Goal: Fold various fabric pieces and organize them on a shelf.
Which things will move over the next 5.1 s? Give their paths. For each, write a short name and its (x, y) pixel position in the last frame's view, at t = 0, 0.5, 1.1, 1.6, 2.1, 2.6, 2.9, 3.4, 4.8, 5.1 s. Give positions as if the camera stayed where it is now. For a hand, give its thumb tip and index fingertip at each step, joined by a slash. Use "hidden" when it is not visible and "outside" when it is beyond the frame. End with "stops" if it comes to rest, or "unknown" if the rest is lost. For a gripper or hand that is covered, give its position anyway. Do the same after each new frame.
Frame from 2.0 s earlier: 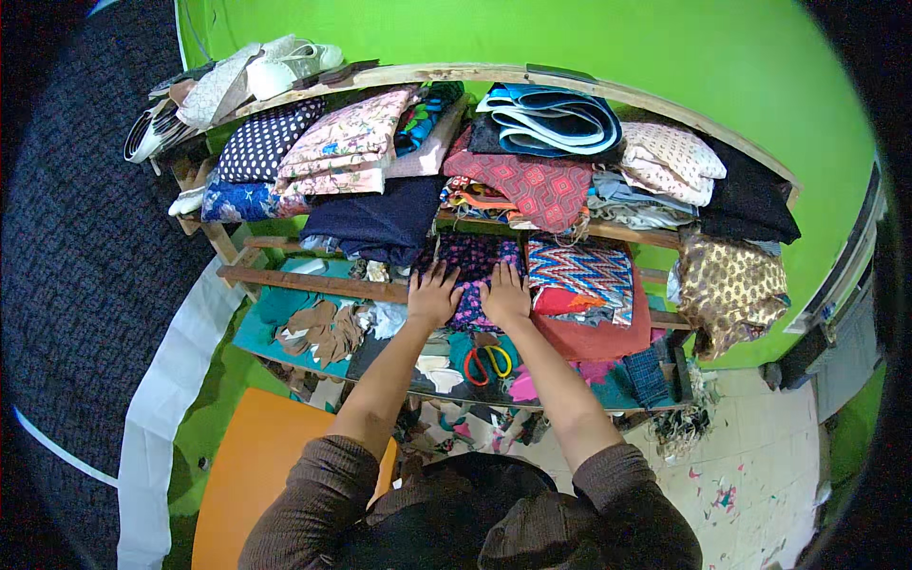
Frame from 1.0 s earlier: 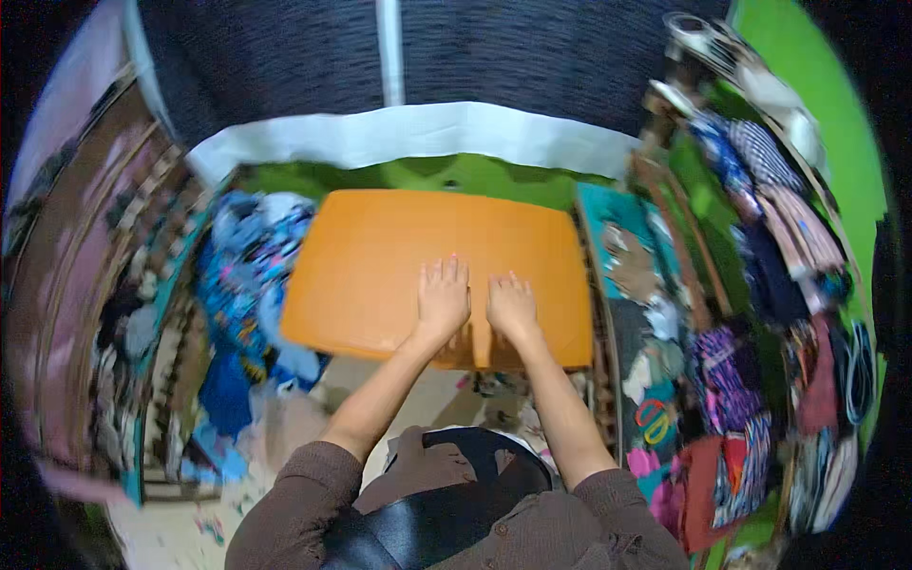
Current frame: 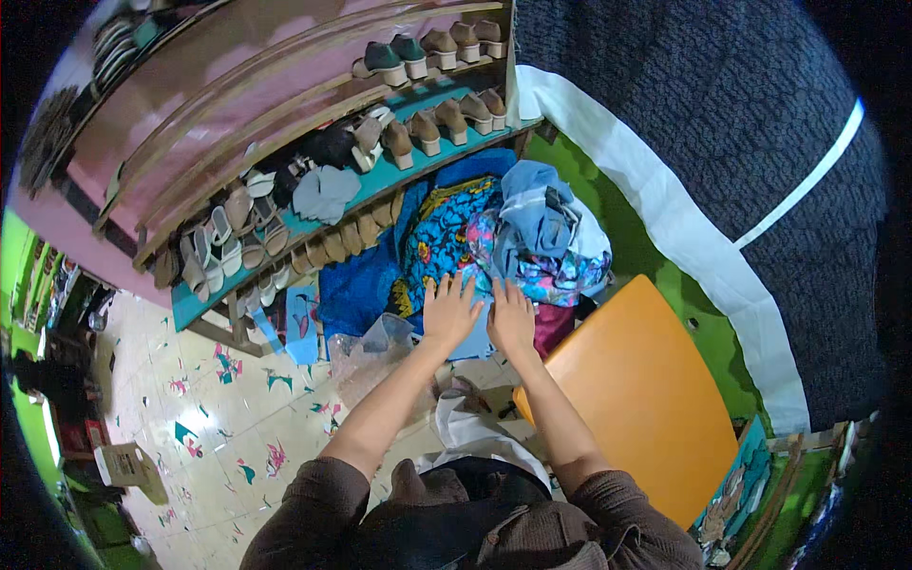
light blue denim fabric piece: (533, 214) (535, 203) (534, 171) (622, 220) (653, 399) (654, 382) (651, 383) (665, 399) (669, 453) (636, 451)
left hand: (481, 303)/(472, 276) (490, 254)/(484, 224) (495, 220)/(488, 172) (560, 220)/(577, 194) (649, 376)/(666, 356) (629, 391)/(631, 356) (634, 376)/(627, 365) (649, 371)/(638, 360) (695, 375)/(716, 374) (637, 359)/(666, 361)
right hand: (495, 307)/(503, 278) (520, 252)/(550, 230) (556, 201)/(561, 182) (666, 277)/(684, 258) (679, 446)/(689, 448) (651, 414)/(669, 413) (651, 411)/(662, 410) (667, 485)/(673, 483) (625, 485)/(638, 477) (584, 493)/(594, 485)

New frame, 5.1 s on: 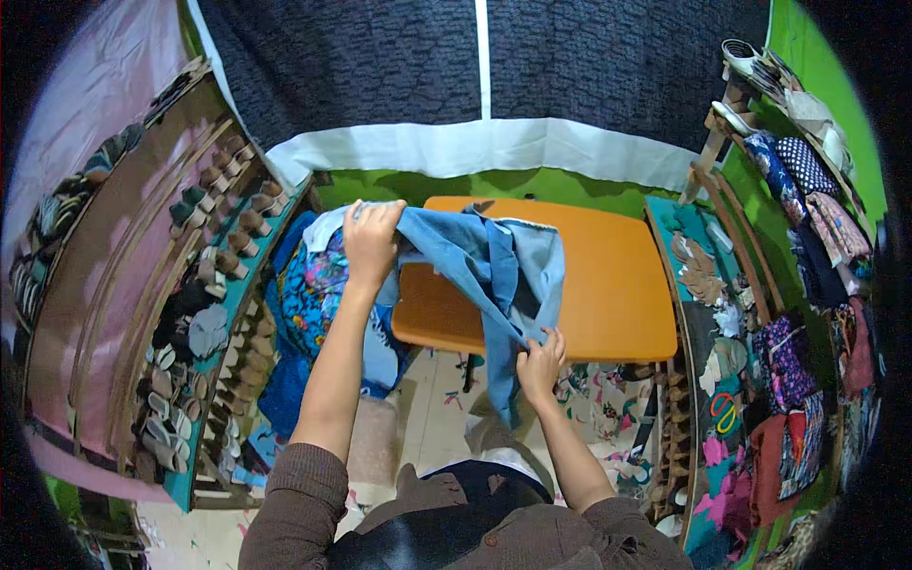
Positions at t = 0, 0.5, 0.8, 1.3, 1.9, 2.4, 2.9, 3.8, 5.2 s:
light blue denim fabric piece: (487, 278) (469, 371) (548, 427) (601, 418) (575, 356) (559, 286) (560, 274) (556, 283) (551, 317)
left hand: (392, 223)/(404, 204) (359, 321)/(358, 311) (449, 364)/(427, 360) (471, 361)/(461, 359) (463, 296)/(446, 275) (444, 213)/(450, 206) (461, 195)/(464, 192) (446, 273)/(458, 262) (478, 312)/(469, 292)
right hand: (527, 356)/(528, 345) (641, 366)/(646, 346) (734, 340)/(738, 323) (726, 377)/(731, 371) (700, 290)/(707, 293) (668, 231)/(680, 233) (628, 213)/(637, 213) (659, 273)/(654, 267) (626, 329)/(631, 312)

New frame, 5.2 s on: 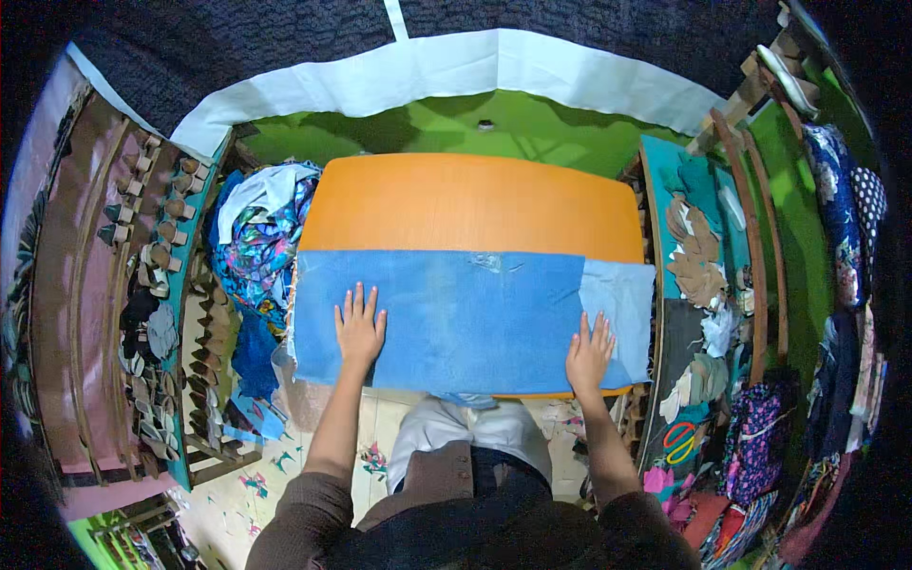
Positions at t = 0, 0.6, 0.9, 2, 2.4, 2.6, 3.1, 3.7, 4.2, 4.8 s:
light blue denim fabric piece: (473, 321) (457, 316) (459, 320) (417, 313) (441, 331) (460, 332) (516, 323) (535, 297) (526, 291) (533, 296)
left hand: (384, 313)/(373, 288) (345, 276)/(348, 247) (342, 263)/(343, 242) (314, 277)/(340, 249) (350, 291)/(380, 269) (373, 254)/(400, 234) (556, 210)/(571, 197) (474, 372)/(490, 339) (490, 357)/(499, 334) (496, 354)/(505, 340)
right hand: (576, 336)/(586, 314) (353, 377)/(371, 344) (356, 371)/(345, 346) (287, 324)/(322, 303) (325, 329)/(339, 316) (364, 346)/(384, 335) (534, 360)/(541, 355) (571, 353)/(589, 342) (599, 336)/(620, 339) (612, 333)/(630, 349)

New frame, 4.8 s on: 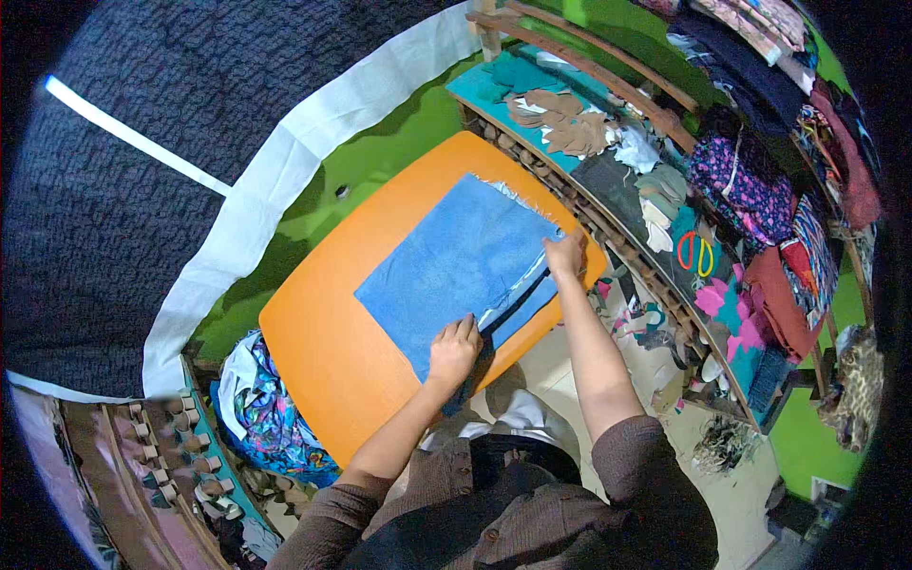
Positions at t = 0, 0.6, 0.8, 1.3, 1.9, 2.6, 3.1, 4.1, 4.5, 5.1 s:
light blue denim fabric piece: (460, 274) (469, 284) (471, 287) (471, 290) (423, 321) (412, 321) (416, 327) (404, 349) (407, 352) (433, 337)
left hand: (476, 339)/(471, 323) (469, 361)/(472, 345) (464, 360)/(470, 346) (414, 372)/(437, 350) (355, 366)/(370, 351) (386, 398)/(386, 374) (389, 410)/(392, 402) (318, 362)/(329, 352) (353, 297)/(343, 268) (436, 345)/(431, 315)
right hand: (544, 238)/(572, 233) (566, 275)/(584, 261) (558, 293)/(572, 276) (455, 384)/(475, 360) (380, 410)/(394, 409) (412, 400)/(417, 389) (403, 415)/(407, 397) (422, 425)/(396, 392) (464, 359)/(469, 330) (504, 341)/(520, 318)

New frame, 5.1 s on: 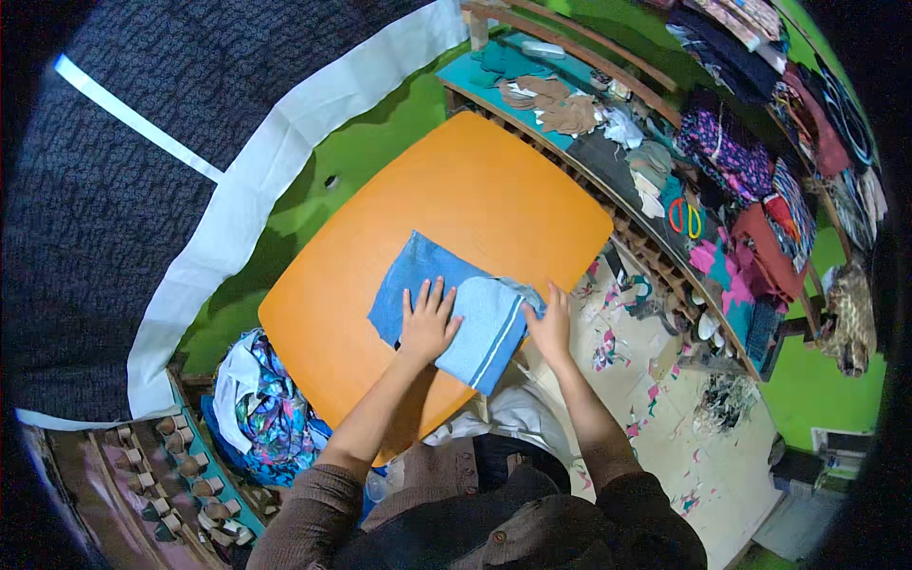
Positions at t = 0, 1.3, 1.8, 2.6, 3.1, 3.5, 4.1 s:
light blue denim fabric piece: (456, 311) (442, 313) (449, 317) (399, 281) (407, 319) (410, 317) (419, 316)
left hand: (460, 318)/(452, 288) (509, 343)/(504, 311) (417, 274)/(440, 253) (352, 319)/(358, 291) (407, 341)/(395, 319) (391, 322)/(378, 298) (375, 361)/(363, 338)
right hand: (528, 307)/(542, 283) (514, 303)/(513, 303) (505, 318)/(505, 289) (476, 285)/(466, 274) (416, 329)/(411, 303) (417, 301)/(414, 274) (500, 307)/(504, 282)

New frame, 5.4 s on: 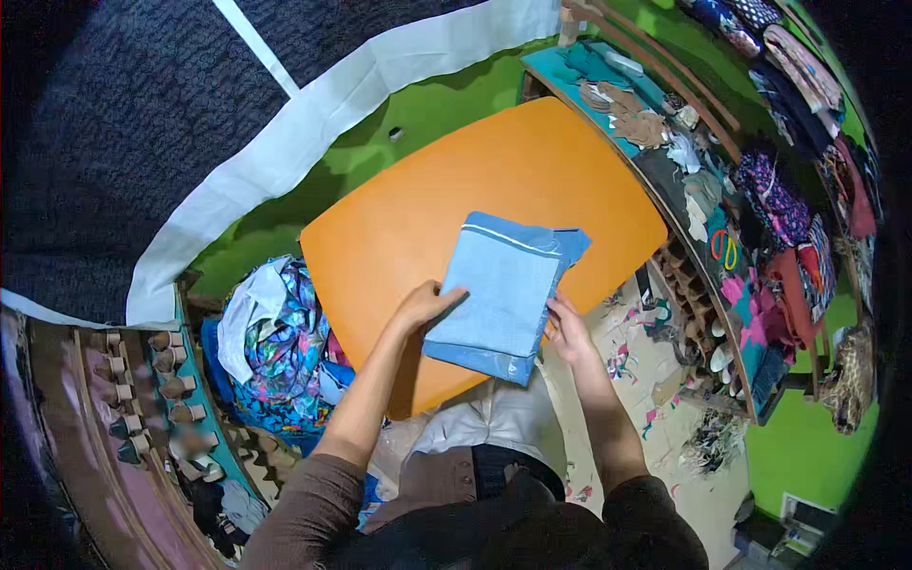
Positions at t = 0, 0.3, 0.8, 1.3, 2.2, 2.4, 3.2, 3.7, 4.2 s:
light blue denim fabric piece: (502, 296) (506, 305) (634, 319) (771, 221) (770, 189) (782, 199) stops
left hand: (462, 294)/(441, 301) (483, 305)/(479, 303) (625, 313)/(610, 311) (762, 203)/(749, 207) (771, 159)/(767, 146) (782, 185)/(784, 169) (751, 232)/(753, 211) (594, 299)/(582, 271) (387, 442)/(363, 431)
right hand: (549, 302)/(547, 290) (540, 325)/(542, 311) (657, 339)/(660, 321) (784, 249)/(785, 235) (800, 216)/(810, 215) (799, 206)/(812, 202) (757, 240)/(770, 228) (603, 299)/(609, 267) (393, 432)/(373, 411)

